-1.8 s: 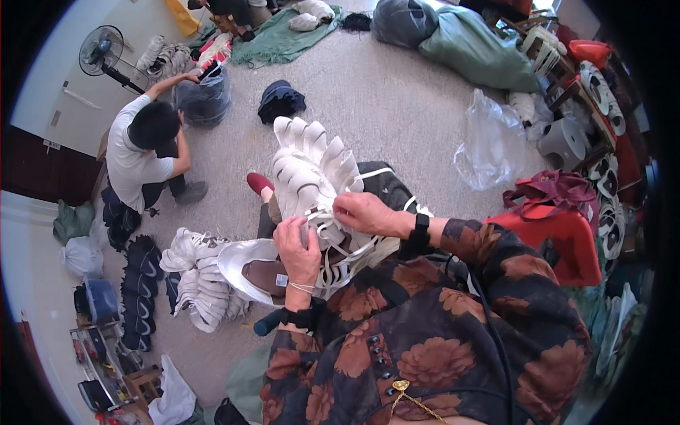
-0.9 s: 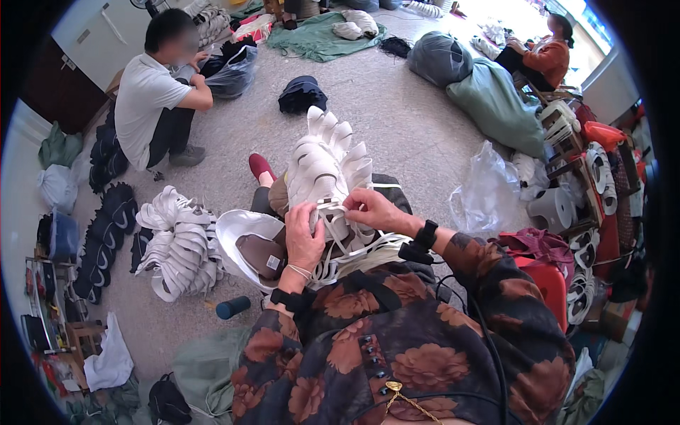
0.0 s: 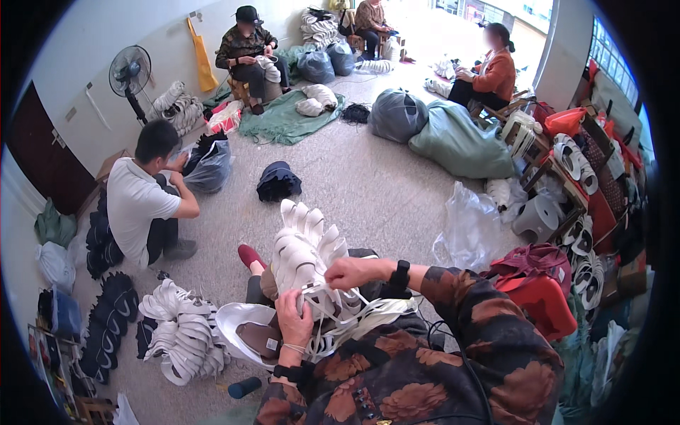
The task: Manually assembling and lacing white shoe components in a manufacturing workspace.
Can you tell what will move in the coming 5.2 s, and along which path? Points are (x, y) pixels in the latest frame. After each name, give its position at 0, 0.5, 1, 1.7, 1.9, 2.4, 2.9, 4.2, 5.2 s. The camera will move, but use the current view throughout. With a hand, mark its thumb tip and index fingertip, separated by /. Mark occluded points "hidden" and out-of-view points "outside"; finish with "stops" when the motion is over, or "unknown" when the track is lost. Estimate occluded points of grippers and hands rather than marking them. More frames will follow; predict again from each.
white shoelace: (322, 292) (328, 294) (331, 293) (332, 278) (325, 285) (307, 285) (321, 290) (386, 251) (326, 285)
right hand: (331, 286)/(334, 287) (338, 285)/(334, 290) (334, 294)/(339, 300) (339, 269)/(336, 278) (330, 283)/(328, 292) (333, 285)/(330, 291) (330, 293)/(331, 300) (498, 196)/(494, 199) (331, 276)/(328, 278)

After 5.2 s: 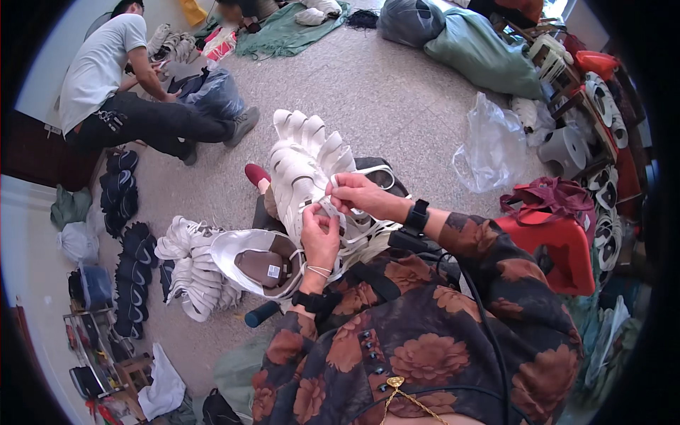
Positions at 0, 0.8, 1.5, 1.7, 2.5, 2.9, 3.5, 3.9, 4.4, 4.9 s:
white shoelace: (328, 202) (318, 203) (317, 202) (319, 199) (325, 201) (323, 209) (297, 236) (311, 215) (316, 212) (315, 220)
left hand: (335, 216)/(322, 208) (336, 217)/(320, 206) (337, 217)/(325, 205) (336, 218)/(324, 206) (326, 216)/(322, 205) (323, 211)/(323, 205) (268, 278)/(272, 279) (266, 246)/(269, 243) (264, 238)/(268, 239) (288, 237)/(292, 241)
right hand: (332, 192)/(329, 195) (320, 191)/(320, 194) (320, 199)/(319, 201) (324, 198)/(322, 198) (331, 203)/(331, 200) (329, 216)/(332, 204) (333, 215)/(326, 199) (352, 203)/(356, 212) (365, 197)/(363, 201) (334, 215)/(343, 211)

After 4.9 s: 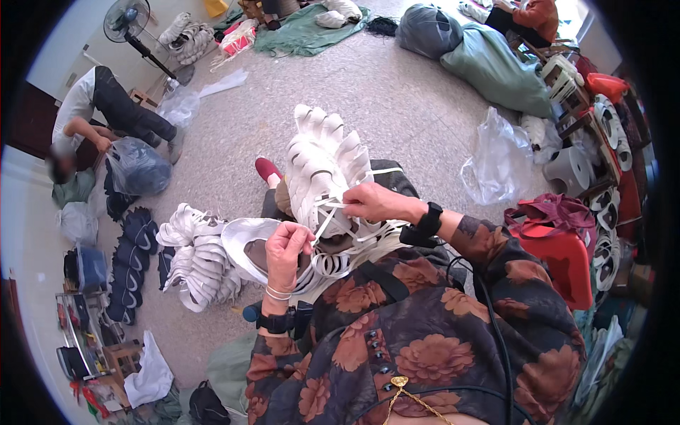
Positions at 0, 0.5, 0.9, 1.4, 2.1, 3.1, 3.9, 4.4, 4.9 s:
white shoelace: (329, 215) (303, 231) (286, 258) (324, 220) (327, 210) (336, 202) (339, 201) (333, 199) (352, 193)
left hand: (302, 228)/(305, 233) (234, 251)/(239, 259) (171, 326)/(182, 338) (309, 250)/(301, 241) (313, 225)/(313, 215) (247, 250)/(248, 242) (158, 300)/(157, 297) (292, 250)/(290, 254) (306, 214)/(306, 216)
right hand: (348, 211)/(357, 209) (350, 208)/(354, 202) (347, 209)/(344, 195) (353, 220)/(350, 211) (349, 231)/(351, 228) (432, 171)/(415, 172) (502, 137)/(498, 139) (494, 98)/(489, 98) (499, 102)/(493, 100)

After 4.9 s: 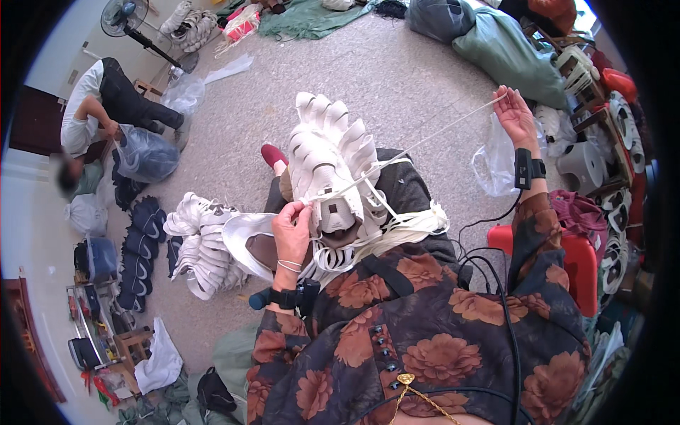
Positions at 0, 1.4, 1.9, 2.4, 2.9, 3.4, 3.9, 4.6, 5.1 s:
white shoe upper with dark stripes: (328, 191) (324, 173) (323, 178) (323, 177) (323, 186) (321, 181) (323, 180) (323, 176) (321, 182)
white shoelace: (356, 184) (335, 194) (334, 192) (332, 194) (323, 214) (335, 196) (330, 193) (337, 194) (327, 198)
left hand: (308, 205)/(308, 207) (354, 206)/(350, 208) (346, 207)/(342, 201) (339, 207)/(340, 206) (308, 261)/(305, 254) (335, 202)/(332, 193) (334, 210)/(329, 206) (337, 209)/(335, 206) (333, 221)/(331, 219)
right hand: (513, 90)/(507, 88) (357, 191)/(356, 187) (352, 199)/(353, 195) (349, 207)/(350, 191) (353, 190)/(350, 182) (354, 200)/(353, 194) (352, 193)/(351, 190) (360, 196)/(363, 191) (349, 207)/(355, 199)

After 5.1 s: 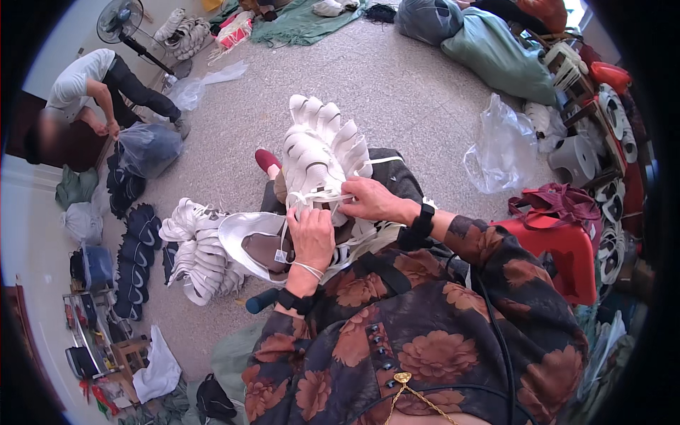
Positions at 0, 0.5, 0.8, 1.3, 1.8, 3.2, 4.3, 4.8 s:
white shoe upper with dark stripes: (317, 183) (320, 185) (319, 184) (317, 181) (318, 179) (320, 184) (322, 190) (313, 198)
white shoelace: (323, 199) (331, 234) (333, 238) (310, 201) (348, 196) (343, 200) (335, 213) (250, 217)
left hand: (329, 221)/(327, 219) (299, 328)/(301, 326) (312, 317)/(308, 312) (314, 214)/(309, 203) (312, 216)/(308, 213) (329, 237)/(322, 227) (327, 215)/(331, 203) (315, 201)/(319, 191)
right hand: (345, 207)/(350, 199) (347, 206)/(350, 195) (347, 206)/(349, 194) (325, 206)/(323, 205) (409, 183)/(411, 185) (367, 190)/(379, 202) (357, 218)/(360, 221) (239, 213)/(240, 218)

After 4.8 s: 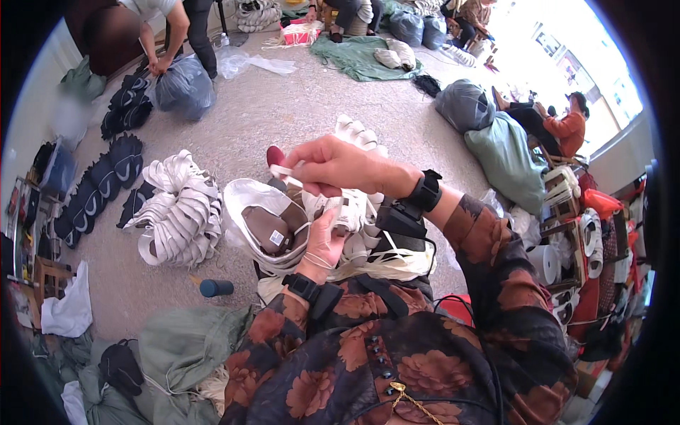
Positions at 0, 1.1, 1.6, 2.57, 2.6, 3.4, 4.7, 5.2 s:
white shoe upper with dark stripes: (335, 204) (345, 193) (340, 196) (340, 197) (340, 196) (342, 194) (342, 188) (345, 185)
white shoelace: (303, 185) (378, 217) (352, 199) (328, 198) (328, 198) (342, 200) (354, 206) (352, 203)
left hand: (337, 207)/(341, 200) (341, 208)/(341, 201) (343, 205)/(344, 201) (341, 208)/(341, 202) (341, 208)/(341, 203) (344, 208)/(348, 204) (347, 236)/(352, 238) (335, 219)/(348, 206)
right hand: (297, 175)/(289, 181) (420, 222)/(423, 227) (343, 186)/(350, 189) (343, 202)/(348, 199) (343, 202)/(348, 199) (357, 211)/(365, 213) (364, 196)/(362, 206) (356, 217)/(359, 216)

